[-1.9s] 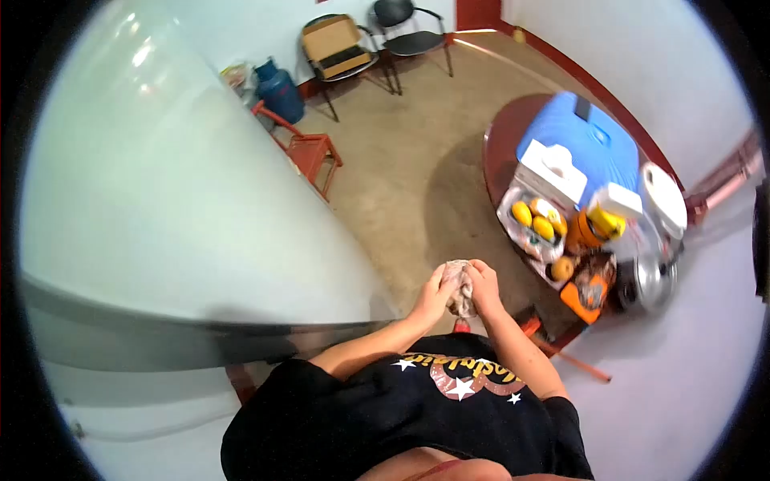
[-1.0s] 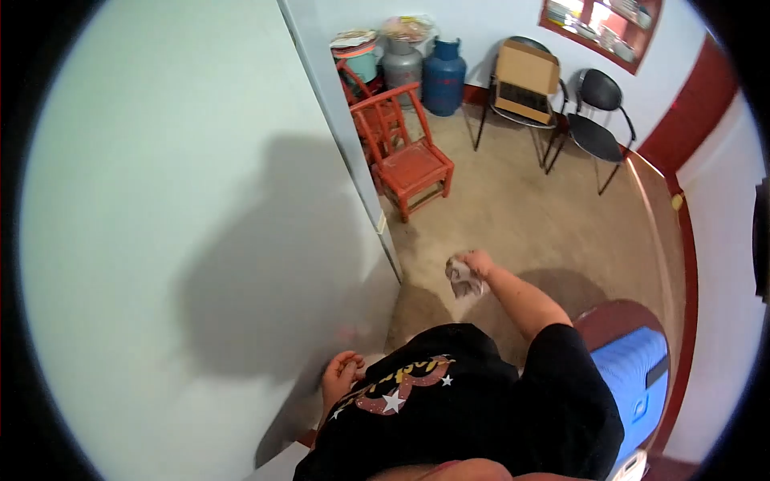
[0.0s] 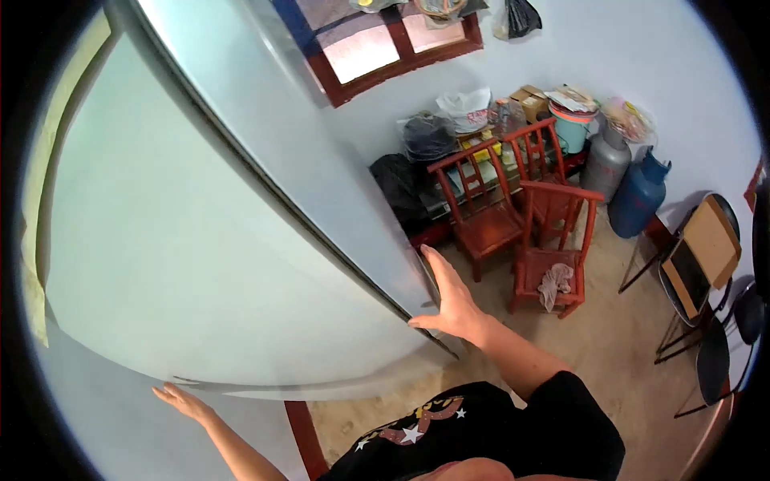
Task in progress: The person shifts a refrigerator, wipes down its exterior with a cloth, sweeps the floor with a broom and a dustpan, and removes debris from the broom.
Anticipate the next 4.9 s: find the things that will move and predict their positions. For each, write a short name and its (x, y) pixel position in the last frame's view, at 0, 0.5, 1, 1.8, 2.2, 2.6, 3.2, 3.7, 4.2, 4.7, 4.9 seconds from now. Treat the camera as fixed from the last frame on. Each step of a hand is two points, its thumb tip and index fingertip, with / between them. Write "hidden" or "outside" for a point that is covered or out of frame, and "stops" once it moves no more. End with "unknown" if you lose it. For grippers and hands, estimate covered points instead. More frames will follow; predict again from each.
gray refrigerator: (229, 216) (219, 200) (217, 262) (228, 248) (234, 215) (269, 199) (326, 164) (271, 197) (267, 173) (253, 170) (249, 173)
left hand: (164, 386)/(157, 386) (169, 364)/(170, 349) (177, 368)/(178, 354) (153, 328)/(159, 315) (147, 271)/(159, 262) (167, 222)/(178, 216) (187, 205)/(183, 206) (277, 315)/(244, 314) (276, 327)/(259, 351) (206, 300)/(213, 305) (185, 290)/(195, 290)
right hand: (412, 321)/(429, 250) (383, 311)/(408, 247) (393, 314)/(412, 268) (405, 322)/(447, 288) (359, 334)/(396, 301) (342, 336)/(361, 299) (308, 323)/(308, 268) (422, 146)/(434, 133) (407, 133)/(414, 118) (361, 163)/(379, 139) (326, 180)/(353, 152)

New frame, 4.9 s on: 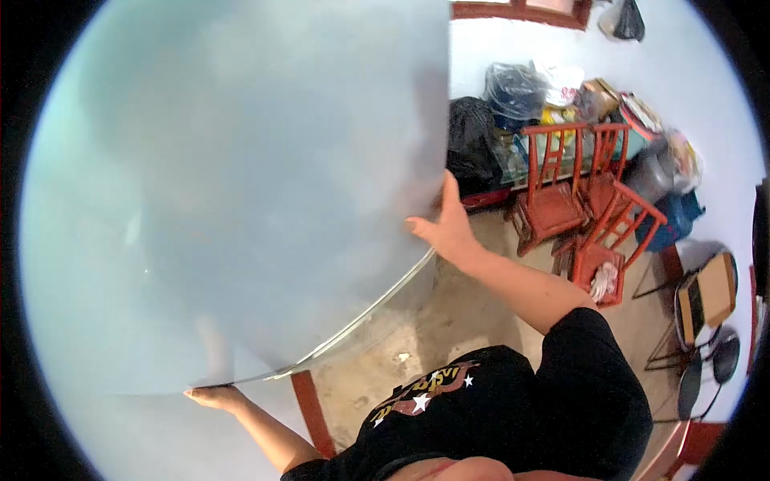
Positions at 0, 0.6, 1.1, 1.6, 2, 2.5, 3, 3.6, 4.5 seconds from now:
gray refrigerator: (241, 192) (212, 162) (209, 152) (212, 164) (221, 133) (204, 136) (197, 174) (199, 160) (204, 118)
left hand: (184, 391)/(189, 373) (143, 339)/(151, 335) (151, 325)/(165, 333) (150, 341)/(156, 331) (148, 323)/(153, 313) (141, 270)/(142, 263) (149, 249)/(145, 249) (155, 253)/(142, 245) (176, 247)/(174, 244)
right hand: (405, 222)/(437, 167) (328, 254)/(349, 202) (357, 235)/(338, 206) (332, 255)/(355, 204) (326, 251)/(348, 201) (302, 208)/(325, 177) (306, 181)/(332, 173) (313, 169)/(321, 160) (352, 164)/(351, 161)

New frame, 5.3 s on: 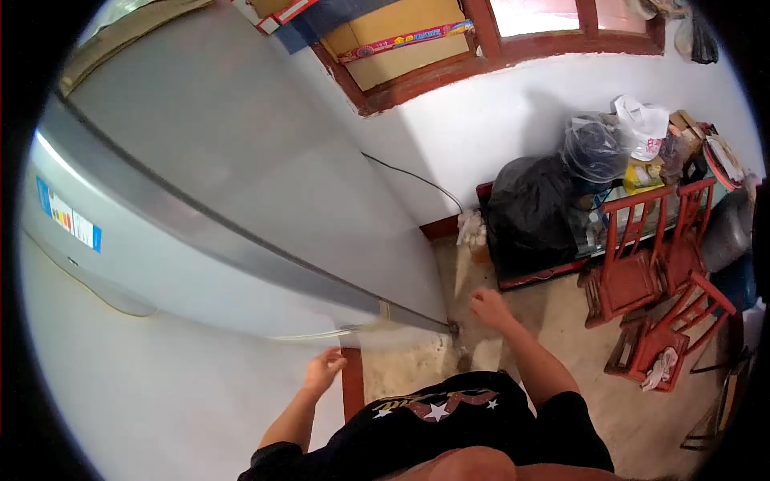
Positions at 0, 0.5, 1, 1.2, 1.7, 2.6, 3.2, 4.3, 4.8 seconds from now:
black power cord: (416, 177) (416, 177) (416, 177) (361, 161) (308, 152) (298, 124) (330, 124) stops
left hand: (344, 362)/(338, 350) (383, 323)/(377, 321) (375, 344)/(374, 343) (367, 353)/(363, 351) (350, 265)/(350, 276) (321, 140)/(319, 134) (297, 72)/(284, 64) (295, 77)/(281, 68) (292, 80)/(281, 66)
right hand: (471, 303)/(472, 301) (438, 210)/(441, 211) (390, 158)/(393, 159) (381, 160)/(383, 160) (381, 160)/(378, 159) (376, 131)/(369, 131) (300, 91)/(295, 84) (257, 65)/(249, 78) (249, 34)/(239, 47)

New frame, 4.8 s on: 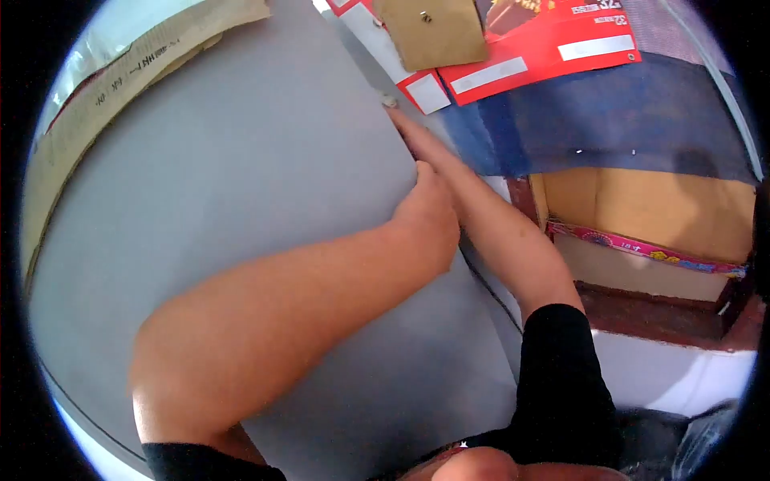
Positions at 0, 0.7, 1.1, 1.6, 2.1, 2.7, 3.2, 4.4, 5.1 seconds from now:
beige power strip: (387, 101) (387, 101) (387, 101) (387, 101) (387, 101) (387, 101) hidden outside outside
black power cord: (487, 286) (487, 286) hidden hidden hidden (401, 158) (380, 101) (420, 178) (405, 160)
flattened red snack carton: (505, 42) (505, 42) (505, 42) (505, 42) outside (500, 11) outside outside outside
left hand: (439, 263)/(430, 211) (463, 226)/(449, 215) (375, 69)/(377, 58) (381, 52)/(395, 37) (402, 58)/(433, 22) (402, 47)/(442, 23) (403, 45)/(432, 27) (414, 46)/(432, 30) outside
right hand: (378, 104)/(359, 122) (411, 134)/(401, 138) (406, 151)/(401, 154) (402, 150)/(402, 149) (402, 150)/(401, 151) (421, 159)/(417, 145) (404, 90)/(400, 86) (341, 17)/(320, 24) outside

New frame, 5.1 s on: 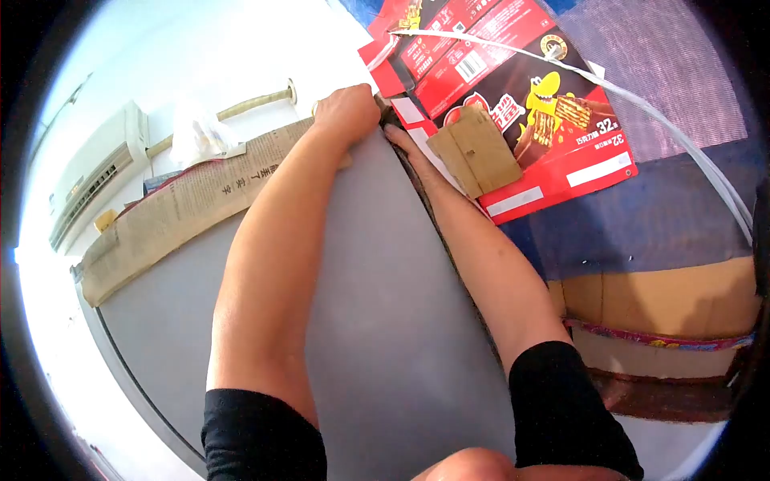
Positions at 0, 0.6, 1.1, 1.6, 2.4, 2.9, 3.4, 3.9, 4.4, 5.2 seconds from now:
beige power strip: (383, 109) (380, 104) (377, 98) (366, 83) (371, 85) (357, 65) (317, 77) (335, 75) (273, 103) (313, 111)
black power cord: (455, 265) (447, 262) (487, 356) (473, 269) (473, 258) (467, 251) (435, 237) (446, 260) (372, 289) (443, 400)
left hand: (368, 108)/(364, 100) (383, 98)/(370, 82) (356, 81)/(355, 83) (356, 81)/(343, 79) (355, 92)/(355, 89) (371, 98)/(369, 102) (381, 110)/(375, 111) (382, 112)/(376, 91) (357, 184)/(340, 124) (375, 348)/(410, 296)
right hand: (391, 123)/(373, 126) (375, 113)/(369, 109) (393, 246)/(413, 189) (333, 63)/(330, 66) (371, 79)/(358, 71) (368, 71)/(349, 52) (342, 62)/(320, 34) (359, 78)/(337, 47) (293, 107)/(278, 78) (465, 265)/(483, 219)

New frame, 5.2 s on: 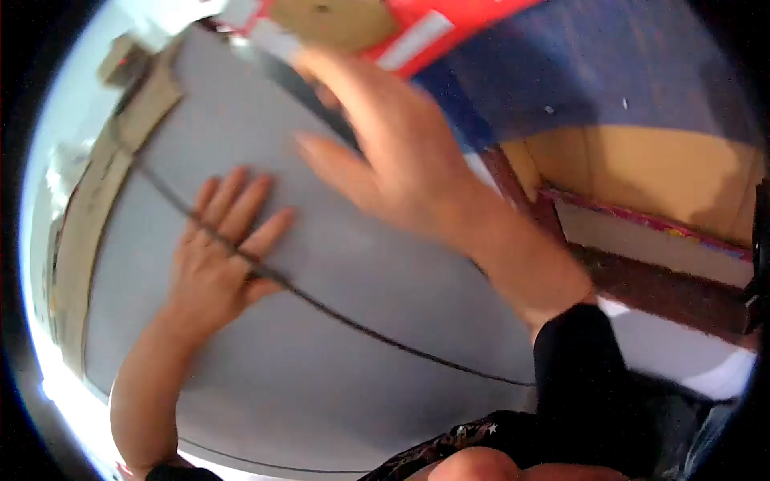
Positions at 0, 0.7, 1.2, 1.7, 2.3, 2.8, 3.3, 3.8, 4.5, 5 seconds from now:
beige power strip: (123, 63) (123, 63) (123, 63) (123, 63) (123, 63) (123, 63) (129, 75) (96, 117) (101, 104) hidden
black power cord: (307, 298) (307, 298) (307, 298) (410, 355) (429, 366) (382, 242) stops
left hand: (273, 283)/(280, 208) (347, 303)/(352, 229) (321, 291)/(315, 215) (302, 277)/(287, 207) (325, 304)/(302, 234) (227, 457)/(202, 447) (182, 449)/(156, 438) (183, 448)/(157, 439) (180, 449)/(157, 440) (174, 449)/(153, 431)
right hand: (310, 143)/(306, 64) (476, 309)/(486, 264) (471, 299)/(475, 261) (488, 366)/(486, 349) (501, 397)/(500, 385) (400, 336)/(414, 288) (110, 85)/(127, 27) (80, 127)/(91, 86) (74, 94)/(118, 60) (304, 478)/(290, 470)

